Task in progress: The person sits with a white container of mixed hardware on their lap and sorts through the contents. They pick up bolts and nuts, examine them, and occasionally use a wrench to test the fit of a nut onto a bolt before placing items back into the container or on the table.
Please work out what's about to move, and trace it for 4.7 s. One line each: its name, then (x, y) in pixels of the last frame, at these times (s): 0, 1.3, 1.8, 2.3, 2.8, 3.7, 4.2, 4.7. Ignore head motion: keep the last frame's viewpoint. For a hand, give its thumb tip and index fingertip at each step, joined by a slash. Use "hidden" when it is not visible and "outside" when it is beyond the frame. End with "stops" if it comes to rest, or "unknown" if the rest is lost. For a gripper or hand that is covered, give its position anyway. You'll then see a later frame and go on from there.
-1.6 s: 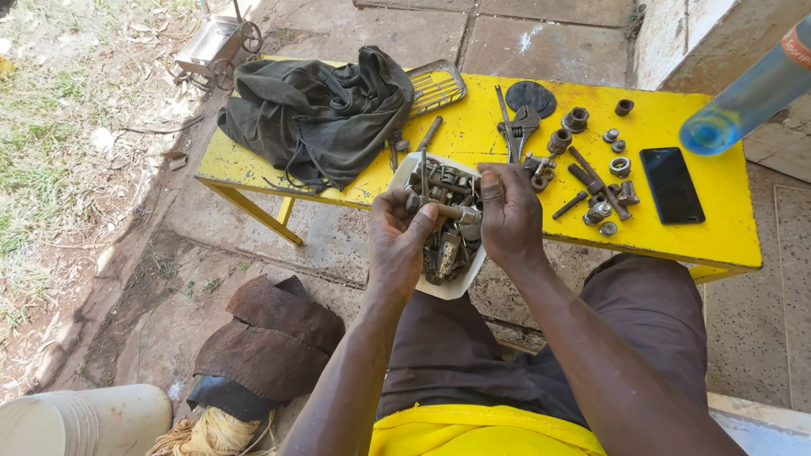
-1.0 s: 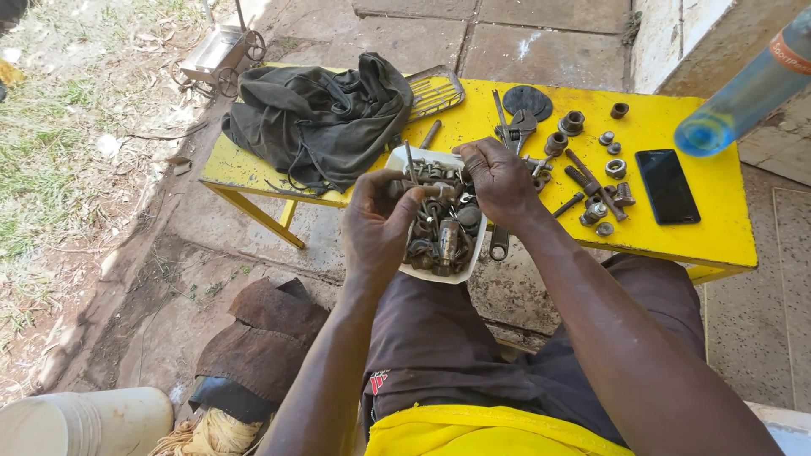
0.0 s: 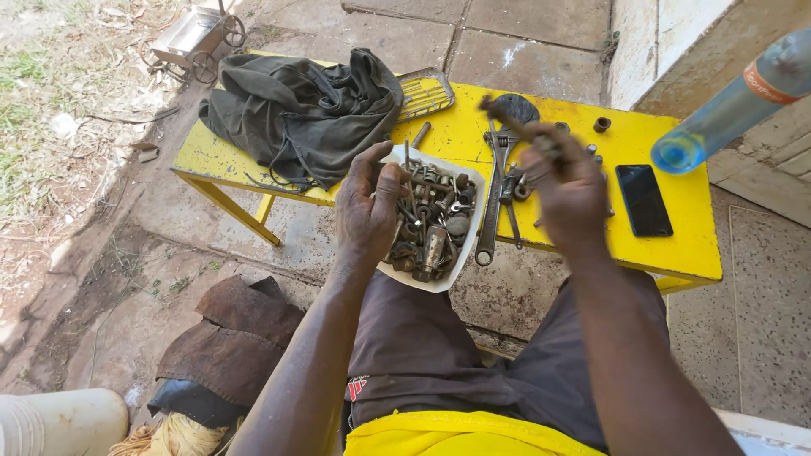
rusty bolt with silver nut attached: (520, 128) (562, 176) stops
thick worn metal cylinder: (435, 248) hidden hidden hidden hidden hidden (406, 208) (407, 220)
left hand: (391, 164)/(391, 144) (441, 268)/(434, 222) (412, 210)/(431, 209) (406, 265)/(429, 237) (430, 235)/(436, 226) (412, 201)/(429, 192) (381, 192)/(400, 168) (374, 187)/(394, 161)
right hand: (528, 155)/(530, 131) (478, 193)/(493, 166) (475, 185)/(470, 157) (474, 186)/(468, 157) (477, 180)/(469, 153) (479, 182)/(468, 154) (432, 205)/(424, 177) (417, 215)/(416, 209)

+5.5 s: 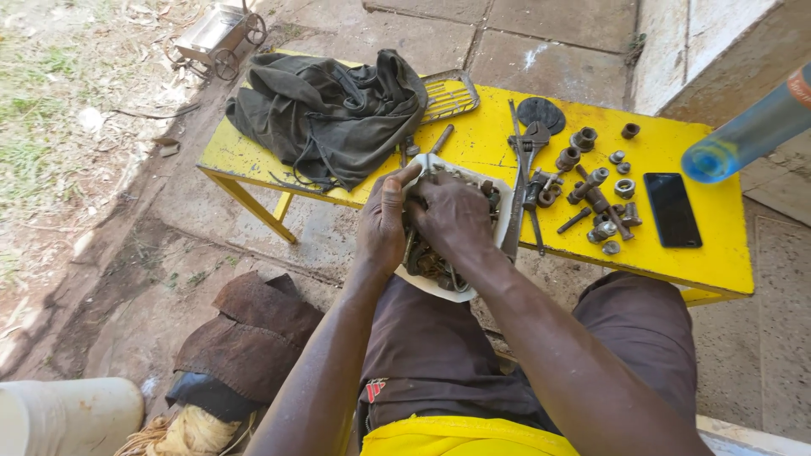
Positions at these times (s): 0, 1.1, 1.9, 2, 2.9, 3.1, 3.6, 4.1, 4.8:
white plastic container of hardware: (451, 228) (453, 223) (455, 226) (455, 227) (462, 214) (472, 186) (474, 159) (468, 162) (469, 166)
left hand: (393, 180)/(418, 163) (507, 263)/(525, 242) (504, 255)/(524, 229) (504, 255)/(524, 233) (507, 281)/(500, 256) (522, 222)/(510, 209) (533, 191)/(531, 160) (505, 225)/(516, 181) (547, 289)/(558, 280)
right hand: (402, 204)/(411, 198) (563, 269)/(553, 244) (560, 270)/(552, 248) (557, 271)/(548, 249) (514, 264)/(511, 230) (506, 258)/(503, 228) (545, 272)/(543, 250) (611, 244)/(598, 241) (584, 234)/(603, 226)

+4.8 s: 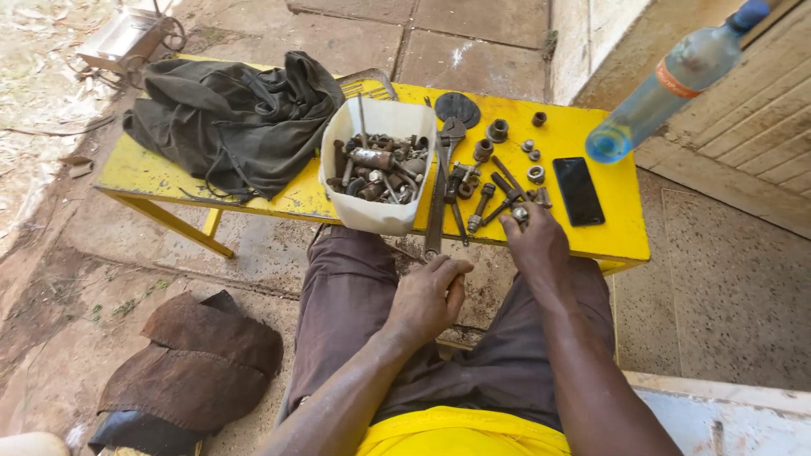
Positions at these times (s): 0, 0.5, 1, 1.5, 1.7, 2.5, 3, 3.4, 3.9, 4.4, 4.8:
short silver bolt: (520, 217) (459, 269) (457, 270) (456, 275) (456, 278) (457, 291) (451, 286) (448, 282) (446, 274) (445, 275) (445, 281)
silver hex nut: (520, 213) (470, 268) (468, 271) (464, 276) (464, 279) (461, 293) (457, 289) (454, 287) (451, 276) stops
left hand: (464, 278)/(474, 268) (469, 278)/(466, 248) (455, 272)/(462, 256) (462, 279)/(464, 264) (474, 280)/(445, 279) (454, 271)/(437, 286) (447, 267)/(430, 288) (441, 247)/(451, 278) (438, 247)/(444, 278) (435, 245)/(442, 270) (446, 257)/(443, 283)
right hand: (500, 222)/(517, 212) (471, 263)/(465, 264) (483, 253)/(460, 286) (473, 262)/(456, 291) (466, 260)/(472, 296) (463, 264)/(462, 313) (442, 296)/(446, 314) (463, 270)/(449, 304) (457, 302)/(455, 263) (462, 288)/(462, 271) (458, 278)/(451, 292)

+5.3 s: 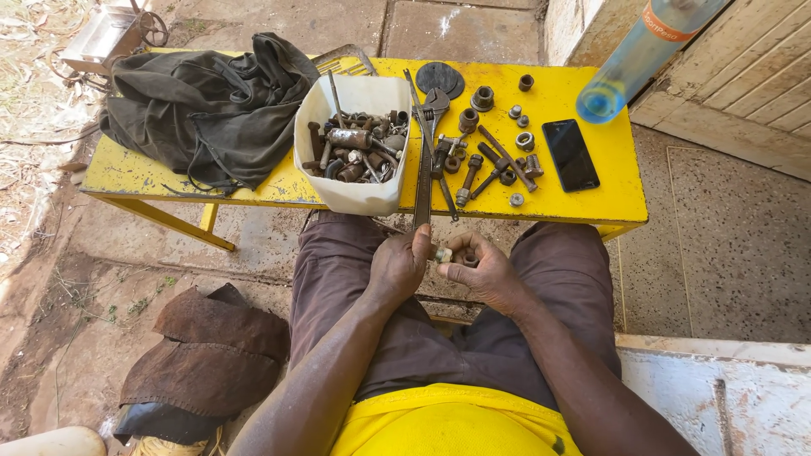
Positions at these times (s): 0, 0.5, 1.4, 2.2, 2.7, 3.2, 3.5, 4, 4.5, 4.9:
right hand: (439, 263)/(448, 248) (450, 246)/(442, 250) (447, 247)/(443, 260) (445, 248)/(442, 259) (437, 260)/(443, 246) (439, 257)/(442, 244) (440, 257)/(442, 245) (437, 262)/(445, 247) (438, 263)/(445, 245) (450, 242)/(438, 264)

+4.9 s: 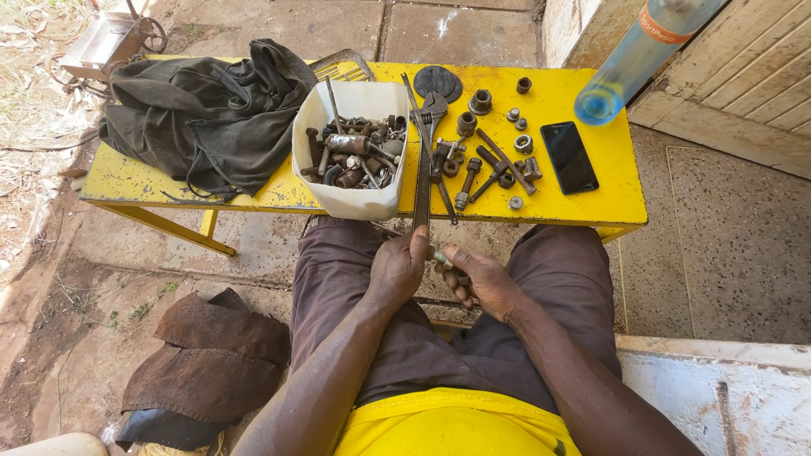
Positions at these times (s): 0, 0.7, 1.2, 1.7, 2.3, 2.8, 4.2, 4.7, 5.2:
silver hex nut: (447, 260) (446, 261) (456, 245) (486, 200) (480, 208) stops
left hand: (423, 226)/(431, 252) (419, 225)/(430, 251) (408, 218)/(424, 248) (408, 221)/(425, 249) (418, 224)/(430, 251) (422, 227)/(427, 253) (411, 224)/(427, 253) stops
right hand: (449, 247)/(438, 270) (448, 246)/(436, 275) (448, 247)/(449, 254) (491, 206)/(481, 225) (455, 270)/(450, 234) (449, 265)/(444, 243) (443, 256)/(441, 242) (453, 247)/(440, 257) (442, 257)/(444, 261)

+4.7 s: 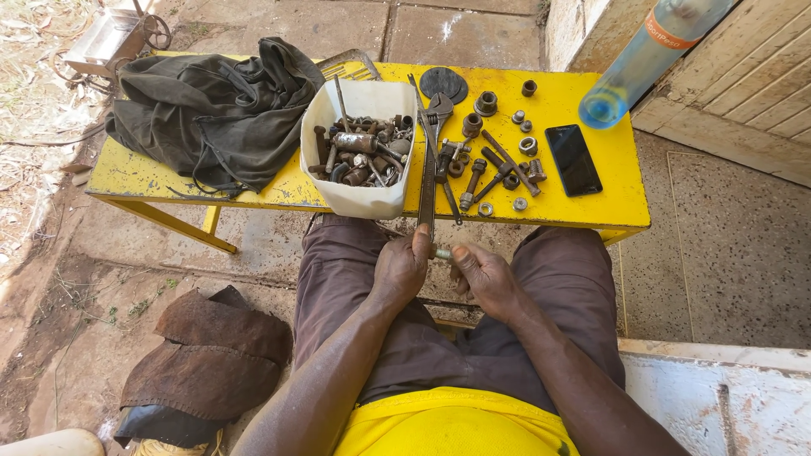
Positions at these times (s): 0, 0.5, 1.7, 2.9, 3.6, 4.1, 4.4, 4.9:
right hand: (459, 246)/(445, 256) (448, 257)/(450, 260) (448, 258)/(449, 268) (449, 256)/(448, 245) (453, 253)/(449, 248) (446, 260)/(446, 259) (453, 252)/(448, 269) (455, 254)/(444, 271)

